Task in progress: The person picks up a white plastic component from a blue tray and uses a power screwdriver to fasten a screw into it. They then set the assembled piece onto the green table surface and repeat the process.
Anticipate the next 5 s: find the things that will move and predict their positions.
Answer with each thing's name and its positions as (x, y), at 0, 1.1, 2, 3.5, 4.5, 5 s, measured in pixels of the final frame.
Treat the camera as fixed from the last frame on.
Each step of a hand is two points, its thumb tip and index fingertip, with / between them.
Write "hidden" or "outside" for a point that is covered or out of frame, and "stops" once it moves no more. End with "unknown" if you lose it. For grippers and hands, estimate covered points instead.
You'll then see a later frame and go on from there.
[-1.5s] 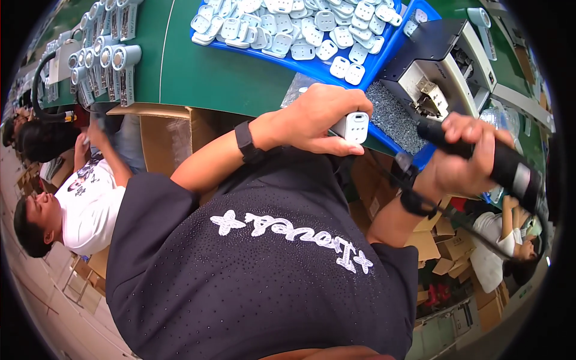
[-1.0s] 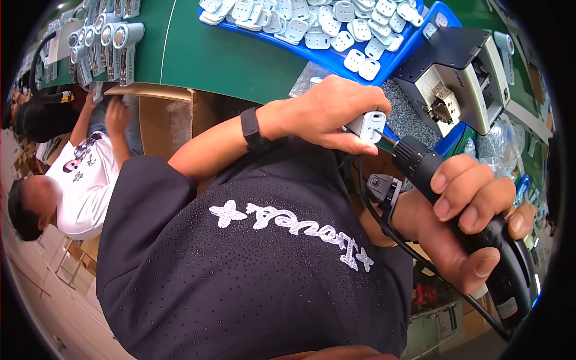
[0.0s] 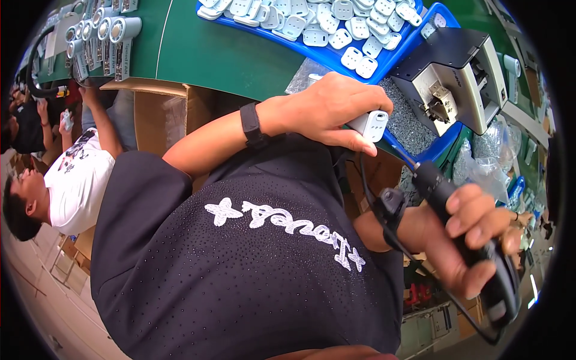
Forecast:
black power screwdriver: (468, 236) (462, 97) (389, 45) (501, 159) (487, 213) (460, 239)
light blue handheld fan: (364, 122) hidden outside stops
light blue handheld fan: (124, 43) (124, 43) (134, 57) (357, 117) (362, 120) (364, 120)
left hand: (371, 154)/(385, 113) outside (139, 69)/(121, 61) (362, 151)/(378, 107) (369, 158)/(386, 112) (367, 158)/(386, 112)
right hand: (489, 273)/(511, 233) (438, 59)/(460, 56) (349, 39)/(377, 20) (506, 140)/(513, 138) (504, 206)/(522, 189) (475, 289)/(509, 252)

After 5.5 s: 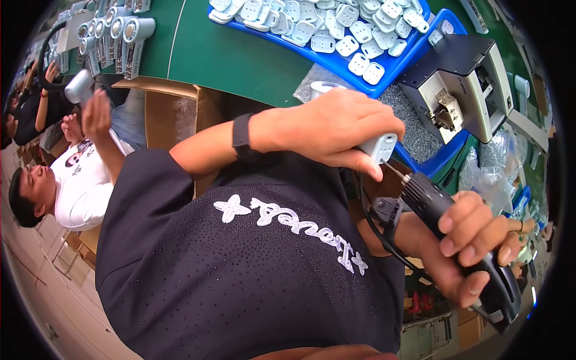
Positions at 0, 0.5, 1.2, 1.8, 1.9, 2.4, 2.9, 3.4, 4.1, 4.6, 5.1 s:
black power screwdriver: (461, 241) (387, 47) (390, 54) (387, 230) (371, 226) (503, 182) (473, 240) (463, 231) (478, 223) (481, 199) (479, 194)
light blue handheld fan: (371, 142) hidden hidden hidden hidden hidden hidden hidden hidden hidden (519, 83)
light blue handheld fan: hidden hidden (150, 49) (348, 124) (359, 125) (365, 121) (372, 122) (374, 129) (374, 124) (374, 127) (396, 49)
white plastic end cover: hidden hidden (350, 76) (382, 138) (384, 137) (380, 127) (387, 126) (387, 133) (389, 130) (387, 132) hidden
left hand: (376, 178)/(398, 131) outside (148, 79)/(133, 69) (354, 140)/(374, 106) (373, 156)/(392, 119) (377, 153)/(395, 122) (378, 158)/(398, 114) (378, 164)/(399, 122) (376, 163)/(399, 110) (376, 163)/(399, 112) (367, 45)/(388, 28)
right hand: (473, 293)/(504, 256) (386, 70)/(406, 54) (368, 78)/(380, 59) (385, 148)/(425, 171) (380, 159)/(410, 180) (527, 188)/(522, 170) (483, 331)/(522, 263) (470, 307)/(509, 242) (503, 274)/(522, 232) (502, 258)/(526, 203) (491, 192)/(503, 154)

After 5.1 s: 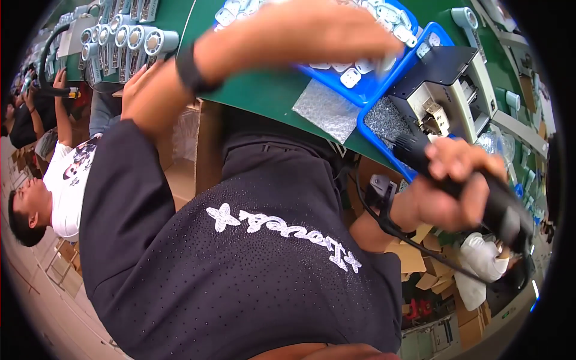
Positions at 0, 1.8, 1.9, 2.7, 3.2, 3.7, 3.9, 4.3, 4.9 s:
black power screwdriver: (464, 187) (445, 177) (459, 195) (453, 218) (452, 221) (474, 174) (460, 232) (449, 220) (427, 85)
light blue handheld fan: (383, 61) hidden hidden hidden hidden hidden hidden hidden (487, 64)
light blue handheld fan: (158, 45) (357, 137) (360, 138) (365, 143) (367, 144) (366, 142) (367, 143) (364, 143) hidden
left hand: (356, 59)/(376, 42) (360, 168)/(378, 130) (361, 166)/(378, 129) (372, 173)/(387, 135) (369, 176)/(386, 136) (366, 175)/(384, 132) (366, 179)/(387, 134) (368, 179)/(388, 135) outside
right hand: (475, 184)/(484, 150) (420, 157)/(440, 143) (450, 171)/(466, 157) (464, 289)/(492, 231) (466, 286)/(491, 227) (499, 189)/(489, 159) (484, 294)/(504, 237) (461, 289)/(488, 226) (399, 68)/(424, 56)

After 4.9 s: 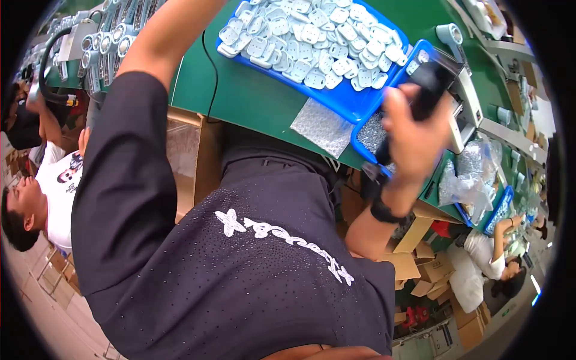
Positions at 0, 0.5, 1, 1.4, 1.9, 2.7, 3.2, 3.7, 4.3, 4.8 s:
black power screwdriver: (419, 103) (354, 47) (419, 132) (399, 163) (469, 161) (427, 222) (454, 189) (440, 199) (444, 186) (349, 50)
light blue handheld fan: (159, 63) (159, 63) (169, 92) (340, 142) (343, 148) (350, 159) (349, 157) (354, 160) (365, 102) hidden
white plastic end cover: hidden hidden (367, 119) (353, 146) (351, 150) (356, 160) (355, 157) (358, 161) hidden hidden
left hand: outside (182, 40)/(149, 34) (166, 91)/(162, 71) (354, 161)/(361, 135) (360, 146)/(360, 143) (364, 148)/(360, 149) (361, 137)/(360, 143) (364, 145)/(360, 150) (340, 102)/(359, 89) outside
right hand: (394, 88)/(417, 77) (351, 68)/(364, 50) (381, 117)/(406, 81) (359, 152)/(385, 130) (472, 141)/(477, 137) (437, 271)/(469, 223) (475, 190)/(480, 166) (465, 247)/(482, 191) (461, 190)/(475, 161) (336, 70)/(365, 54)

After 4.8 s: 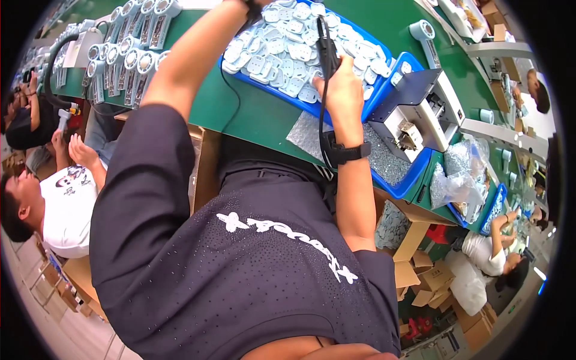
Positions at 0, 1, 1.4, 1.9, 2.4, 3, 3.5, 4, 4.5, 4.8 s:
black power screwdriver: (328, 58) (397, 125) (400, 156) (438, 193) (411, 213) (449, 151) (420, 218) (415, 219) (312, 60) (315, 67)
light blue handheld fan: (162, 61) (292, 132) (335, 152) (335, 155) (336, 160) (334, 156) (335, 157) (324, 157) outside outside
white plastic end cover: hidden (352, 144) (343, 156) (343, 159) (348, 161) (345, 158) (345, 158) (336, 162) hidden hidden
left hand: outside (316, 164)/(306, 95) (342, 175)/(353, 141) (342, 180)/(352, 146) (344, 185)/(354, 150) (344, 181)/(354, 147) (344, 183)/(355, 146) (334, 190)/(346, 145) outside (201, 27)/(181, 11)
right hand: (318, 80)/(344, 61) (360, 133)/(381, 77) (380, 145)/(401, 131) (464, 195)/(474, 172) (436, 258)/(458, 204) (456, 123)/(455, 124) (448, 262)/(466, 211) (445, 255)/(466, 212) (328, 77)/(338, 58) (327, 86)/(336, 72)

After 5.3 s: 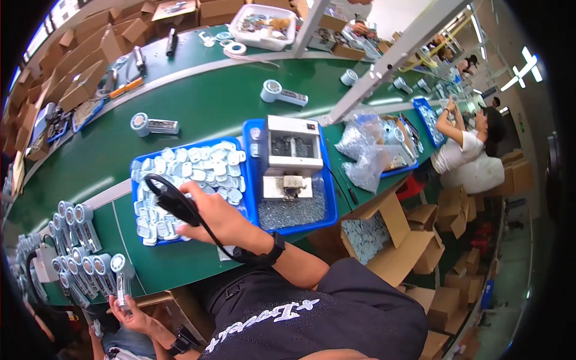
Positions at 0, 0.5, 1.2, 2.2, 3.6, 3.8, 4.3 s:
black power screwdriver: (180, 206) (230, 233) (329, 177) (291, 258) (300, 225) (311, 222) (198, 210)
light blue handheld fan: (121, 277) (224, 256) (247, 245) (255, 242) (249, 242) (227, 236) (132, 143)
white plastic end cover: hidden (225, 253) (255, 242) (260, 238) (257, 238) hidden hidden
left hand: (126, 294)/(113, 295) (229, 269)/(227, 244) (267, 257)/(257, 227) (272, 254)/(260, 227) (263, 240)/(248, 224) (220, 233)/(224, 218) (151, 139)/(151, 117)
right hand: (181, 230)/(182, 193) (226, 260)/(233, 221) (312, 167)/(319, 157) (314, 271)/(308, 234) (328, 229)/(311, 193) (341, 224)/(323, 189) (218, 207)/(215, 198)

